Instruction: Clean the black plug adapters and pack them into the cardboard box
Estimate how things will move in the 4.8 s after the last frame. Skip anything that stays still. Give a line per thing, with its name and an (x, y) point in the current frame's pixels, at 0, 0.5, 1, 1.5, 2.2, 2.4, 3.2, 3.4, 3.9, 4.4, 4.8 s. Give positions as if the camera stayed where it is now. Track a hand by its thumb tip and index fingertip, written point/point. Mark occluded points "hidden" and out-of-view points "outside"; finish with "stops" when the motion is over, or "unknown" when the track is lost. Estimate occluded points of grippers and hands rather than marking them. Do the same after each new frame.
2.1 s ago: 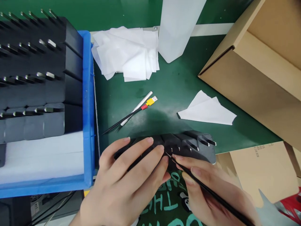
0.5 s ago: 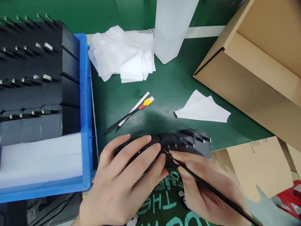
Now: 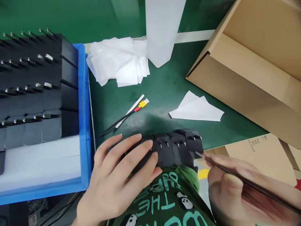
black tweezers: (248, 183) (287, 174) (223, 139) stops
white cleaning wipe: (197, 109) (197, 109) (197, 108) (197, 92) (186, 149) (190, 113) outside outside outside (198, 1) outside
plastic dispenser bottle with metal cap: (163, 26) (163, 26) (163, 26) (163, 26) (163, 26) (163, 26) (164, 9) outside outside outside outside
left hand: (153, 162)/(155, 156) (158, 168)/(159, 157) (136, 186)/(136, 213) (120, 182)/(119, 196) unknown
right hand: (229, 172)/(232, 157) (231, 144)/(254, 142) (233, 131)/(222, 123) (215, 102)/(209, 101) unknown

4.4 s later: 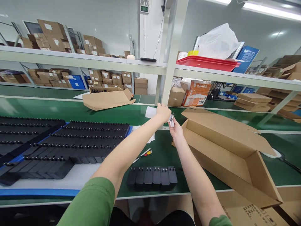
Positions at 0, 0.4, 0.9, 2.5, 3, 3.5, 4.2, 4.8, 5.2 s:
white cleaning wipe: (172, 122) (173, 121) (172, 122) (174, 121) (174, 120) (171, 121) (169, 122) (174, 119) (175, 140)
plastic dispenser bottle with metal cap: (158, 114) (158, 116) (156, 117) (158, 120) (160, 127) (154, 118) (154, 114) (162, 122) (165, 126)
left hand: (166, 117)/(166, 113) (165, 120)/(166, 113) (163, 121)/(164, 114) (165, 123)/(163, 115) (164, 125)/(161, 120) (162, 121)/(162, 114) (161, 118)/(162, 112) (166, 122)/(161, 117) (167, 128)/(163, 122)
right hand: (174, 118)/(173, 117) (175, 118)/(174, 117) (173, 118)/(173, 117) (174, 118)/(173, 117) (176, 120)/(176, 116) (171, 119)/(171, 116) (170, 120)/(170, 115) (175, 121)/(175, 116) (181, 140)/(178, 134)

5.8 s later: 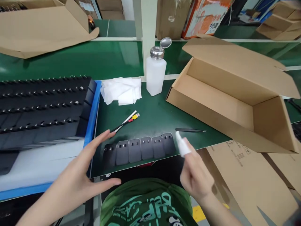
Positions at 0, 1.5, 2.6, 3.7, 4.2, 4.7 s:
white cleaning wipe: (182, 145) (175, 148) (161, 134) (113, 140) (124, 126) (104, 130)
left hand: (118, 173)/(109, 131) (162, 143)/(166, 128) (174, 161)/(179, 146) (135, 169)/(144, 158) (127, 166)/(144, 158) (129, 167)/(143, 159)
right hand: (185, 160)/(186, 151) (184, 154)/(176, 156) (172, 133)/(164, 135) (123, 138)/(122, 145) (124, 129)/(122, 134) (117, 125)/(115, 130)

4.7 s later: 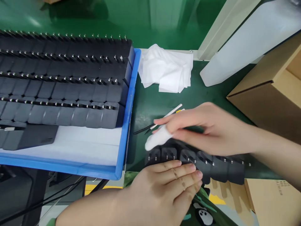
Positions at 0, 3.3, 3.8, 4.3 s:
white cleaning wipe: (159, 137) hidden hidden outside

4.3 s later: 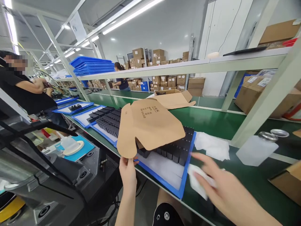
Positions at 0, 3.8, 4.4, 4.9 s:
white cleaning wipe: (199, 180) hidden (218, 181) (214, 174)
left hand: (133, 153)/(130, 153) (217, 199)/(215, 184) (221, 207)/(231, 210) (221, 211)/(232, 212)

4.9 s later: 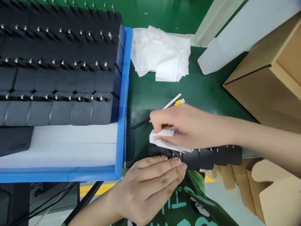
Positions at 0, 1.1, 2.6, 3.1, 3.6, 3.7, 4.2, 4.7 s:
white cleaning wipe: (165, 139) (255, 173) hidden (278, 171) (232, 120) (228, 119) stops
bunch of three black plug adapters: (172, 154) (172, 154) (172, 154) (172, 154) (179, 154) (181, 155) hidden hidden
left hand: (172, 182)/(186, 173) (169, 177)/(167, 149) (198, 154)/(205, 138) (194, 171)/(190, 136) (184, 160)/(179, 139) (187, 166)/(171, 134) unknown
right hand: (164, 132)/(170, 135) (255, 167)/(261, 166) (209, 176)/(197, 159) (282, 171)/(286, 168) (244, 121)/(244, 107) (289, 132)/(292, 116) (290, 206)/outside outside/(294, 133)

